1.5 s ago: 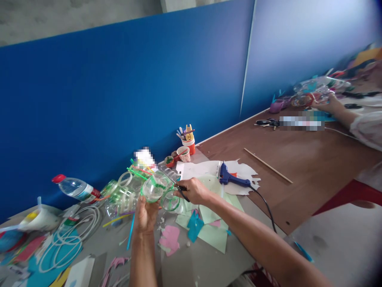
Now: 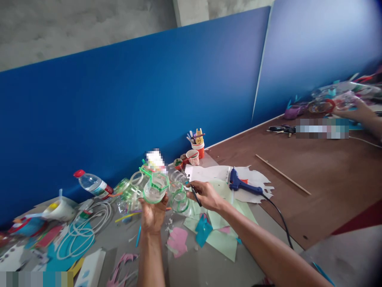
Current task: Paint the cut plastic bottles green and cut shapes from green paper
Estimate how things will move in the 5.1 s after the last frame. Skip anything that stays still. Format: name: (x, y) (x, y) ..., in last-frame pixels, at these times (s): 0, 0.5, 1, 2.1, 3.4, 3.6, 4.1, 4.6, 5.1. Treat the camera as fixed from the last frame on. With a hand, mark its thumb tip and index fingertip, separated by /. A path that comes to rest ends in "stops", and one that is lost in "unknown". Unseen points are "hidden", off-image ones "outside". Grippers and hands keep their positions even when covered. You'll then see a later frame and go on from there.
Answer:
cut clear bottle section with green trim: (156, 188) (156, 188) (158, 188) (150, 185) (147, 190) (147, 193) (149, 194) (151, 192) (158, 185)
left hand: (140, 198)/(151, 183) (139, 197)/(150, 183) (146, 196)/(151, 184) (147, 196)/(148, 192) (138, 200)/(148, 185) (137, 201)/(150, 187) (138, 201)/(151, 187) (139, 199)/(150, 186) (155, 198)/(145, 182)

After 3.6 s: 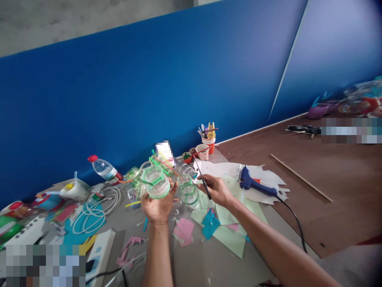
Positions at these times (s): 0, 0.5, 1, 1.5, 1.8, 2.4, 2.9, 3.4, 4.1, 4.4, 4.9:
cut clear bottle section with green trim: (156, 182) (159, 183) (160, 181) (168, 175) (170, 176) (169, 176) (171, 175) (163, 174) (158, 173) stops
black-handled scissors: (203, 180) (203, 180) (203, 181) (201, 187) (201, 187) (200, 187) (200, 186) (204, 182) (207, 179) stops
left hand: (147, 189)/(160, 177) (148, 189)/(160, 177) (149, 188)/(160, 176) (165, 188)/(156, 171) (168, 188)/(157, 171) (167, 189)/(159, 172) (169, 189)/(160, 172) (157, 184)/(161, 173) (148, 185)/(159, 174) stops
right hand: (197, 185)/(197, 183) (197, 185)/(197, 183) (197, 187)/(197, 184) (195, 192)/(195, 187) (195, 193)/(195, 189) (195, 194)/(196, 190) (195, 194)/(196, 189) (198, 185)/(200, 186) (207, 187)/(213, 180) (213, 185)/(215, 180) (216, 184)/(216, 182)

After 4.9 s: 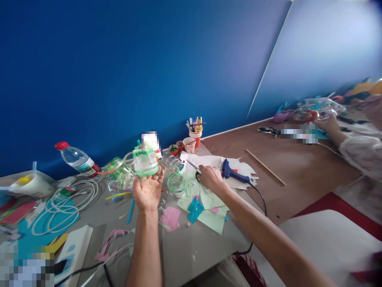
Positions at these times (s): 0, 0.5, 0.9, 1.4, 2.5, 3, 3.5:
cut clear bottle section with green trim: (145, 162) (147, 162) (149, 163) (154, 164) (197, 168) (195, 175) (196, 181)
left hand: (135, 175)/(148, 166) (139, 175)/(147, 167) (144, 175)/(149, 165) (151, 177)/(150, 165) (176, 198)/(164, 185) (181, 197)/(168, 179) (183, 198)/(170, 178)
right hand: (201, 175)/(201, 173) (200, 175)/(203, 176) (192, 167)/(190, 168) (171, 157)/(159, 150) (207, 164)/(200, 166) (207, 175)/(200, 177) (208, 179)/(200, 181)

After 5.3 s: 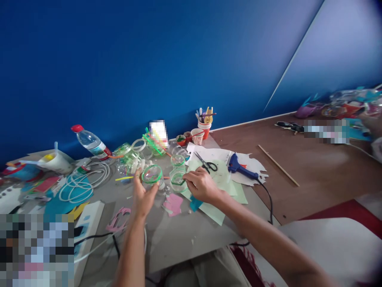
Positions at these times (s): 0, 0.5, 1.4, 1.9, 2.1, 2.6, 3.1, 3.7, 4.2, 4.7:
green-rimmed bottle top with white cap: hidden hidden (141, 180) (140, 179) (140, 178) (139, 178) (141, 178) (140, 169) (146, 174) (149, 175)
right hand: (189, 179)/(185, 183) (181, 179)/(178, 183) (178, 177)/(175, 180) (181, 178)/(178, 183) (182, 179)/(178, 182) (186, 181)/(178, 171) (176, 187)/(168, 180) (179, 201)/(168, 203) (181, 203)/(174, 208) (178, 201)/(173, 209)

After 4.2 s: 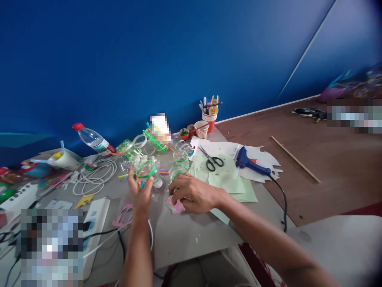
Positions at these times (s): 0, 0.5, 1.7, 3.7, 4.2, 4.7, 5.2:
cut clear bottle section with green trim: (178, 170) (178, 170) (178, 177) (160, 135) (156, 137) stops
green-rimmed bottle top with white cap: (147, 171) (151, 172) (150, 174) hidden (162, 150) stops
right hand: (183, 202)/(176, 208) (180, 200)/(174, 209) (186, 177)/(180, 182) (167, 131)/(162, 135) (161, 137)/(158, 140) (164, 140)/(160, 143) (162, 136)/(158, 142)

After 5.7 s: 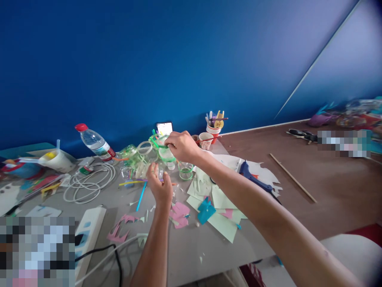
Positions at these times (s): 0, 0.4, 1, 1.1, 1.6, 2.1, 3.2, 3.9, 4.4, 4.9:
left hand: (165, 172)/(155, 162) (164, 172)/(155, 163) (163, 172)/(156, 163) (163, 172)/(156, 163) (163, 172)/(155, 163) (164, 172)/(156, 164) (186, 178)/(175, 166) (188, 175)/(176, 165) (187, 175)/(172, 165) (184, 176)/(173, 166)
right hand: (172, 143)/(165, 147) (173, 145)/(163, 144) (173, 143)/(164, 144) (174, 143)/(163, 143) (177, 144)/(163, 139) (186, 143)/(177, 127) (204, 172)/(198, 162) (209, 164)/(198, 163) (213, 161)/(199, 163) (213, 161)/(196, 163)

